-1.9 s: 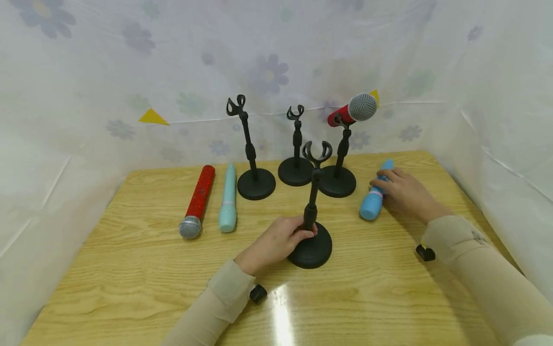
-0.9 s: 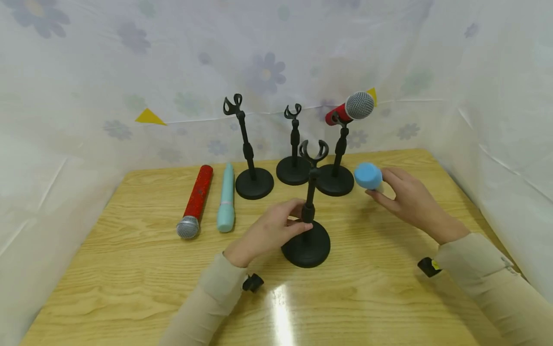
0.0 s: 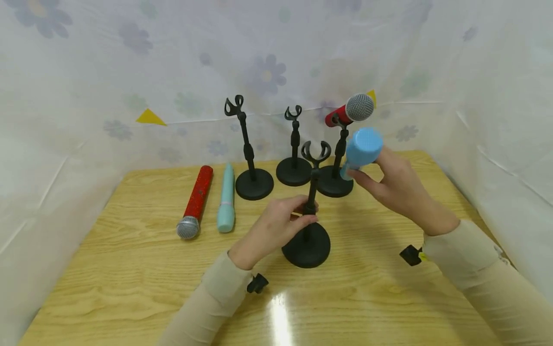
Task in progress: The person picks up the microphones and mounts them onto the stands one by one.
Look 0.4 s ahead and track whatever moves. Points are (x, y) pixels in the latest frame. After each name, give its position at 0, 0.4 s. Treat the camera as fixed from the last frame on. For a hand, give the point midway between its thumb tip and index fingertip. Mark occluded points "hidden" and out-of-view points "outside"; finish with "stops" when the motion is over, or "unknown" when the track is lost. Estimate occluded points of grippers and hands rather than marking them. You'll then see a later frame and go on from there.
blue microphone: (361, 152) (355, 124)
right hand: (356, 165) (343, 141)

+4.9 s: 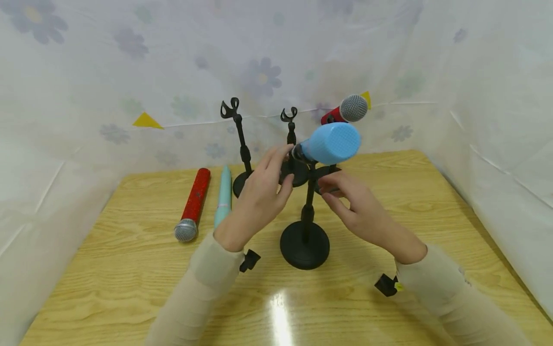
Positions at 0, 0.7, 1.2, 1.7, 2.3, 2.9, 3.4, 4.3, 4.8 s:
blue microphone: (323, 146) (324, 146) (324, 146) (324, 146) (322, 149) (322, 154) (318, 177) stops
left hand: (296, 161) (319, 213) stops
right hand: (323, 190) (306, 223) stops

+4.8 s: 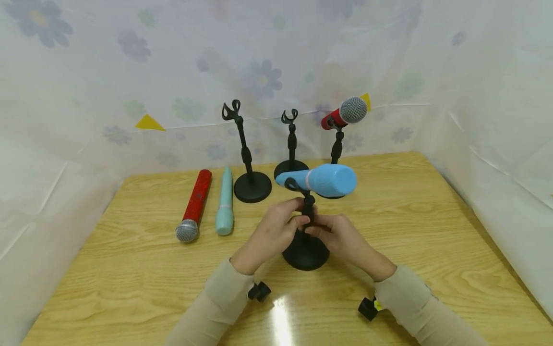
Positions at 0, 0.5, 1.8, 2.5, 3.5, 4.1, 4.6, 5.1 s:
blue microphone: (318, 180) (318, 179) (319, 183) (319, 183) (352, 172) (377, 156) (390, 147) (398, 142)
black microphone stand: (308, 219) (307, 217) (307, 221) (308, 221) (334, 212) (355, 197) (366, 188) (374, 184)
left hand: (317, 213) (315, 215) (304, 238) (309, 251) (332, 241) (347, 229) (356, 218) (363, 218)
right hand: (306, 228) (309, 229) (309, 241) (308, 251) (333, 239) (352, 228) (361, 221) (368, 217)

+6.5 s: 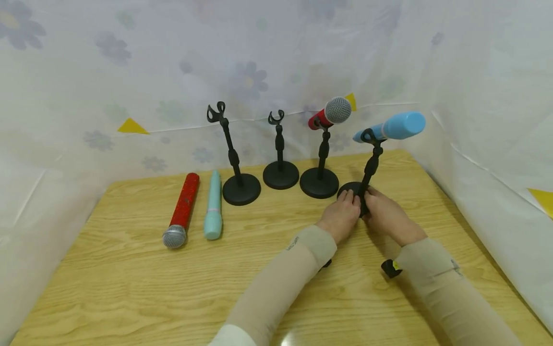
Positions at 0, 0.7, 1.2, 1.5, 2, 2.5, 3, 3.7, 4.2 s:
black microphone stand: (233, 159) (233, 159) (233, 159) (233, 159) (233, 159) (233, 159) (234, 158) (237, 161) (244, 171)
left hand: (359, 204) (362, 208) (361, 212) (353, 211) (298, 202) (243, 190) (242, 190) (246, 193) (252, 204)
right hand: (367, 204) (367, 201) (367, 199) (362, 201) (325, 197) (279, 193) (251, 187) (252, 194) (260, 203)

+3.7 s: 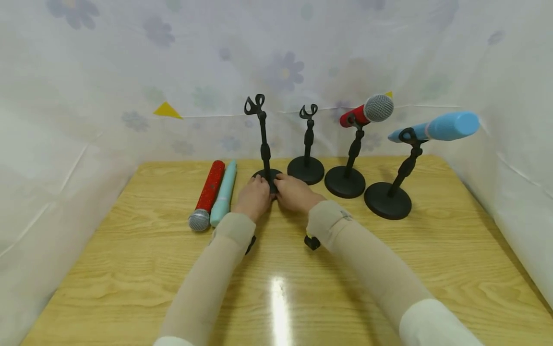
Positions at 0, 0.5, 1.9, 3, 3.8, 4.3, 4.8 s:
black microphone stand: (265, 153) (272, 163) (304, 202) (317, 211) stops
left hand: (271, 186) (277, 198) (303, 236) (313, 245) (264, 195) (239, 188) (239, 191)
right hand: (276, 187) (284, 198) (311, 238) (319, 244) stops

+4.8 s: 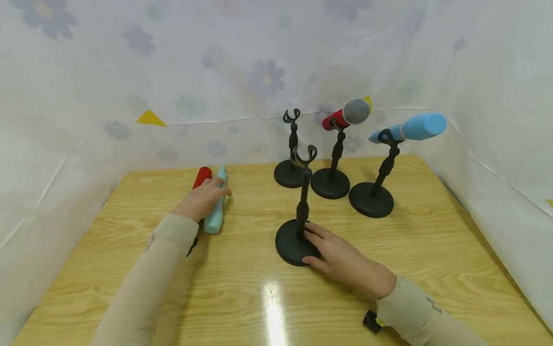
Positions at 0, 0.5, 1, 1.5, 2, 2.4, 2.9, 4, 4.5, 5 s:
mint green microphone: (217, 203) (220, 203) (232, 199) (255, 179) (269, 147) (280, 128) (293, 112) (319, 123) (319, 126) (324, 133)
left hand: (226, 196) (227, 198) (236, 195) (256, 181) (277, 156) (287, 139) (297, 129) (313, 143) (313, 144) (312, 151)
right hand: (306, 245) (306, 245) (306, 246) (306, 245) (306, 240) (300, 214) (302, 188) (302, 183) stops

